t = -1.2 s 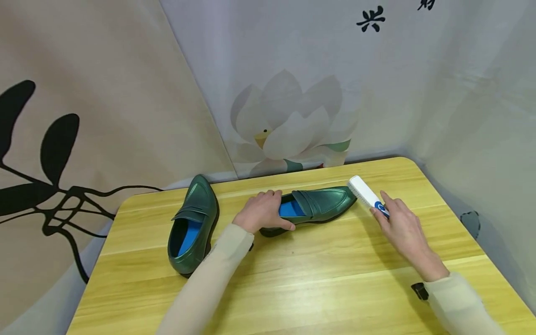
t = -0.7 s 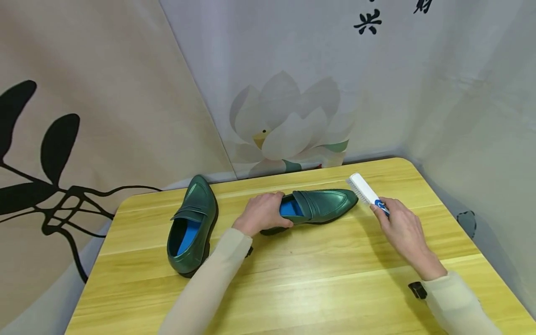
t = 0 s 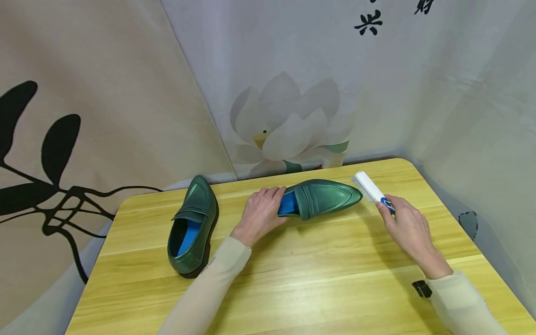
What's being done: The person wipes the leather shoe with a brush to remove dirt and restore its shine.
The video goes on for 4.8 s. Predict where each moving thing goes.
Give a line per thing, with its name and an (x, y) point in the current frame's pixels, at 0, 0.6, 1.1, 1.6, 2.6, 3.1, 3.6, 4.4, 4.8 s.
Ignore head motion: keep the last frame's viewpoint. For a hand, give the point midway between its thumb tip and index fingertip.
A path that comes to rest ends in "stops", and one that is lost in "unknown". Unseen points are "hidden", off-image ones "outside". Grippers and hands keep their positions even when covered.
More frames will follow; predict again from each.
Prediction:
white shoe brush with blue handle: (373, 191) (362, 192) (317, 186) (355, 187) (367, 191) (325, 183) (364, 192) (356, 190) (355, 189)
left hand: (282, 203) (280, 208) (280, 209) (280, 210) (280, 215) stops
right hand: (376, 200) (369, 198) (325, 190) (361, 192) (374, 195) (333, 184) (370, 195) (363, 194) (362, 192)

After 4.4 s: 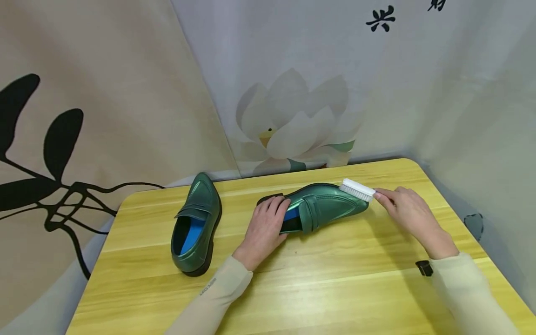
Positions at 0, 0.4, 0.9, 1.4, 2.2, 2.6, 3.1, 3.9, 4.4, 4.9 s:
green leather loafer: (311, 207) (311, 207) (309, 210) (311, 208) (321, 203) (322, 203) (316, 195) (324, 196) (323, 207) (323, 210)
white shoe brush with blue handle: (362, 191) (362, 190) (317, 184) (364, 191) (366, 190) (366, 191) (359, 196) (368, 183) (367, 181) (372, 195)
left hand: (283, 218) (284, 217) (283, 218) (284, 218) (296, 211) (288, 203) (282, 200) (289, 203) (287, 222) (280, 207)
right hand: (369, 195) (369, 193) (324, 185) (371, 195) (374, 193) (374, 196) (367, 200) (376, 188) (372, 184) (381, 198)

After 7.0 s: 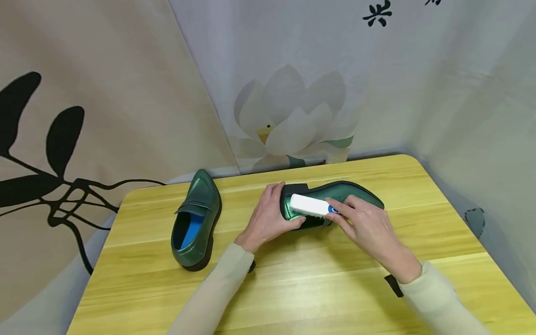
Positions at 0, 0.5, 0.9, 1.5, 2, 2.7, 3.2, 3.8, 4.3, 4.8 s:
green leather loafer: (327, 198) (319, 212) (321, 208) (317, 213) (325, 208) (323, 212) (317, 214) (326, 206) stops
white shoe brush with blue handle: (313, 207) (307, 197) (320, 189) (308, 198) (347, 188) (326, 198) (307, 202) (359, 184) (335, 191) (342, 187)
right hand: (324, 209) (317, 200) (324, 196) (317, 202) (352, 195) (333, 204) (318, 204) (364, 189) (343, 192) (350, 190)

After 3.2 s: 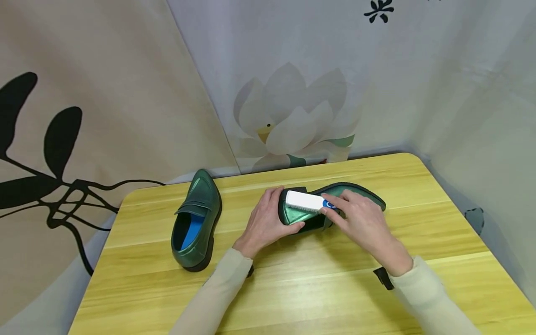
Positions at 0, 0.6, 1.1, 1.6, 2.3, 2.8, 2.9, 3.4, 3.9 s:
green leather loafer: (318, 214) (327, 206) stops
white shoe brush with blue handle: (308, 202) (360, 183) (336, 190) (343, 186) (343, 192) (348, 189) (358, 188) (390, 192) (359, 184)
right hand: (319, 204) (366, 188) (344, 192) (351, 190) (351, 196) (355, 196) (364, 196) (393, 198) (368, 187)

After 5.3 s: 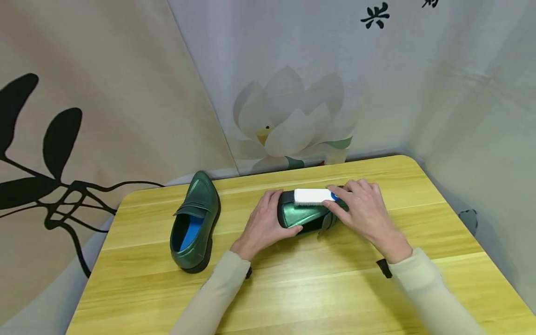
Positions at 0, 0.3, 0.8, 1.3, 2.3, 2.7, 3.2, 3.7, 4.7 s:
green leather loafer: (319, 213) (321, 213) (318, 219) (314, 216) (324, 208) (325, 208) (325, 202) (323, 201) (318, 197)
white shoe brush with blue handle: (317, 196) (322, 198) (318, 208) (305, 202) (370, 192) (353, 188) (388, 194) (394, 197) (380, 189)
right hand: (320, 197) (324, 200) (323, 206) (311, 201) (372, 196) (359, 194) (391, 201) (398, 202) (385, 196)

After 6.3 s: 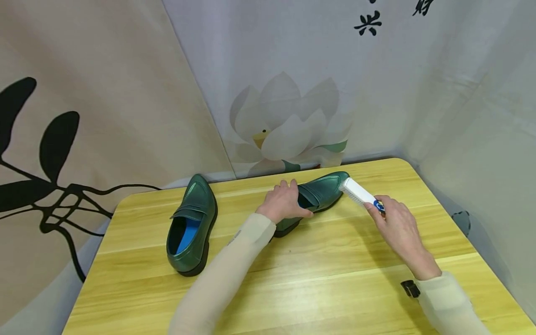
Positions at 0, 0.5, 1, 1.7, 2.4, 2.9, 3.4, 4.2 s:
green leather loafer: (311, 196) (311, 196) (307, 195) (264, 179) (157, 178) (120, 209) (140, 225) (147, 229)
white shoe brush with blue handle: (362, 195) (359, 195) (360, 194) (357, 194) (350, 194) (345, 196) (345, 197) (339, 201)
left hand: (298, 198) (297, 199) (293, 196) (250, 190) (146, 197) (103, 225) (122, 232) (135, 235)
right hand: (366, 202) (364, 203) (366, 202) (361, 201) (354, 202) (349, 204) (350, 205) (343, 207)

